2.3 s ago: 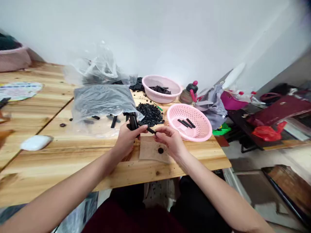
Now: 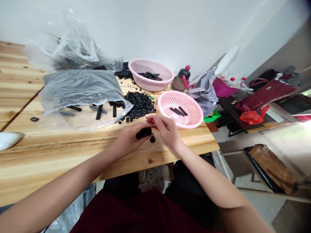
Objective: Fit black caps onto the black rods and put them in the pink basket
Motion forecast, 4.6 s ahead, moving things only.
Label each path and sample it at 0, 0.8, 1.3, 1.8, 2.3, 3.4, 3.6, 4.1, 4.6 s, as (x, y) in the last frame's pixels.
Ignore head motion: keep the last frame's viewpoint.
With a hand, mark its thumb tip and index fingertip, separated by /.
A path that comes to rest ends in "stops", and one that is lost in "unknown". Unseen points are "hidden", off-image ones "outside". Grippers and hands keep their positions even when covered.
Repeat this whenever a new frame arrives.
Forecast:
bunch of black rods: (143, 133) (143, 132) (133, 123) (122, 112) (130, 117) (124, 115) (121, 116) stops
black rod: (152, 135) (153, 134) (151, 138) (136, 113) (135, 116) (134, 115) (132, 115) (133, 114) (136, 115)
small black cap: hidden hidden hidden hidden hidden (139, 129) (138, 125) (143, 118) (144, 117)
left hand: (152, 136)/(154, 128) (157, 135)/(154, 129) (146, 124)/(144, 125) (132, 111)/(129, 109) (141, 119)/(139, 118) (137, 115)/(132, 106) (133, 112)/(126, 109) (134, 113)/(127, 111) (135, 115)/(131, 114)
right hand: (155, 117)/(146, 119) (156, 115)/(150, 133) (157, 119)/(150, 134) (142, 116)/(140, 116) (150, 125)/(146, 125) (150, 124)/(144, 123) (144, 127)/(136, 125) (145, 120)/(142, 119) (143, 121)/(144, 116)

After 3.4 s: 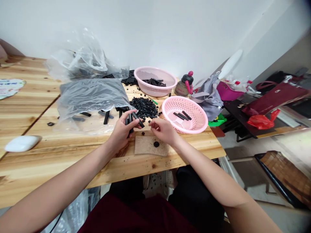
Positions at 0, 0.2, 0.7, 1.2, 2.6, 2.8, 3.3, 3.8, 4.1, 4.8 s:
small black cap: (143, 133) (143, 130) (148, 123) (148, 122) (149, 123) stops
left hand: (141, 120)/(137, 111) (138, 117)/(132, 115) (139, 119)/(133, 116) (140, 120)/(136, 119) (141, 121)/(135, 121) stops
right hand: (154, 129)/(149, 127) (148, 131)/(140, 130) (149, 125)/(146, 124) (148, 125)/(149, 121) (150, 126)/(150, 126) (150, 127)/(150, 127) (149, 125)/(151, 121) (148, 127)/(150, 125) (148, 126)/(149, 122) (148, 128)/(149, 126)

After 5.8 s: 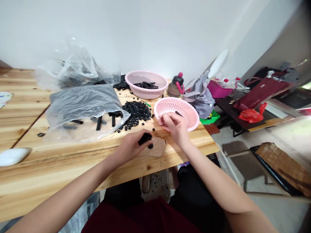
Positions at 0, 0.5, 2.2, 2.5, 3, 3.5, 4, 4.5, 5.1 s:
bunch of black rods: (144, 138) (131, 131) (135, 132) (135, 129) (135, 127) (124, 124) (128, 128) (131, 134) (131, 134)
black rod: (149, 138) (151, 141) (149, 99) stops
black rod: hidden hidden hidden hidden hidden hidden (136, 125) (141, 131) (140, 130)
left hand: (152, 143)/(153, 137) (142, 131)/(141, 124) (140, 130)/(141, 131) (140, 128)/(139, 130) (139, 126)/(141, 127) (131, 120)/(133, 126) (139, 127)/(140, 125) (143, 133)/(145, 129) (143, 133)/(144, 128)
right hand: (164, 116)/(160, 121) (146, 128)/(142, 127) (168, 89)/(172, 90) (170, 115)/(173, 114) (158, 126)/(151, 117) (150, 131)/(144, 129) (152, 134)/(148, 136) (150, 128)/(151, 126) (147, 131)/(146, 129)

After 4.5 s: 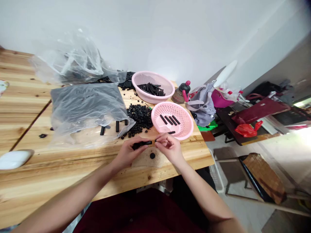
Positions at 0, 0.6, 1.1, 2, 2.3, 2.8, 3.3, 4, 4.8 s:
bunch of black rods: (137, 146) (136, 146) (137, 147) (139, 148) (143, 148) (149, 153) (146, 150) (128, 136) (130, 135)
black rod: (146, 143) (146, 143) (146, 144) (151, 147) (149, 150) (154, 156) (157, 141) (161, 121) (160, 116)
small black cap: (155, 141) (151, 142) (150, 144) (156, 147) hidden hidden hidden hidden hidden
left hand: (148, 146)/(150, 141) (148, 147)/(150, 141) (146, 146)/(148, 142) (147, 148)/(151, 143) (150, 152)/(151, 144) (157, 158)/(155, 148) (155, 152)/(159, 145) (130, 128)/(134, 132) (138, 132)/(138, 134)
right hand: (156, 144)/(157, 141) (153, 146)/(151, 143) (152, 147)/(150, 146) (155, 149)/(155, 147) (162, 152)/(159, 151) (166, 149)/(156, 146) (157, 141)/(154, 156) (159, 128)/(154, 125) (144, 134)/(142, 137)

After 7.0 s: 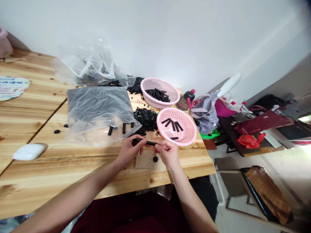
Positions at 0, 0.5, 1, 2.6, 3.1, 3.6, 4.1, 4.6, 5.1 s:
bunch of black rods: (136, 142) (138, 146) (145, 151) hidden hidden hidden hidden hidden hidden
black rod: (150, 143) (152, 149) (159, 159) (177, 133) stops
black rod: hidden hidden hidden (140, 135) (141, 138) (147, 143) (147, 143) (148, 147) (152, 150)
small black cap: (156, 144) (158, 151) hidden hidden hidden hidden hidden hidden hidden
small black cap: hidden hidden hidden hidden (148, 137) (156, 142) (155, 143) (155, 146) (156, 150)
left hand: (148, 140)/(146, 142) (152, 148)/(148, 148) (158, 152)/(156, 149) (144, 137)/(146, 130) (147, 139)/(148, 135) (151, 146)/(154, 141) (152, 147)/(154, 142) (151, 149)/(154, 145) (152, 152)/(157, 149)
right hand: (156, 146)/(157, 145) (170, 142)/(166, 138) (167, 148)/(160, 145) (145, 138)/(144, 140) (149, 138)/(147, 138) (156, 146)/(157, 142) (156, 145)/(156, 143) (156, 148)/(155, 147) (156, 152)/(159, 151)

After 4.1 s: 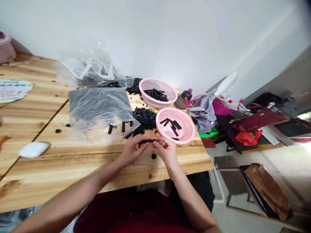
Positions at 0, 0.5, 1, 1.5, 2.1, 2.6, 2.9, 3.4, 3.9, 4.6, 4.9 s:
black rod: (146, 141) (147, 144) (150, 148) (146, 145) (152, 152) (156, 153) (157, 153) (161, 151) (166, 149) (184, 129) (184, 129)
small black cap: (153, 140) (152, 143) (153, 147) (156, 146) hidden hidden hidden hidden hidden hidden hidden
left hand: (150, 143)/(152, 140) (149, 146)/(152, 142) (150, 149)/(154, 145) (150, 148)/(151, 142) (156, 154)/(160, 147) (156, 159)/(162, 144) (155, 158)/(154, 138) (156, 159)/(160, 144) (145, 149)/(150, 144) (130, 134)/(127, 136) unknown
right hand: (154, 142)/(154, 140) (154, 145)/(153, 144) (153, 148)/(156, 148) (159, 147)/(159, 141) (168, 145)/(162, 141) (162, 143)/(158, 140) (156, 141)/(150, 148) (156, 142)/(151, 154) (194, 132)/(181, 148) (202, 129)/(193, 125) (147, 139)/(143, 135)

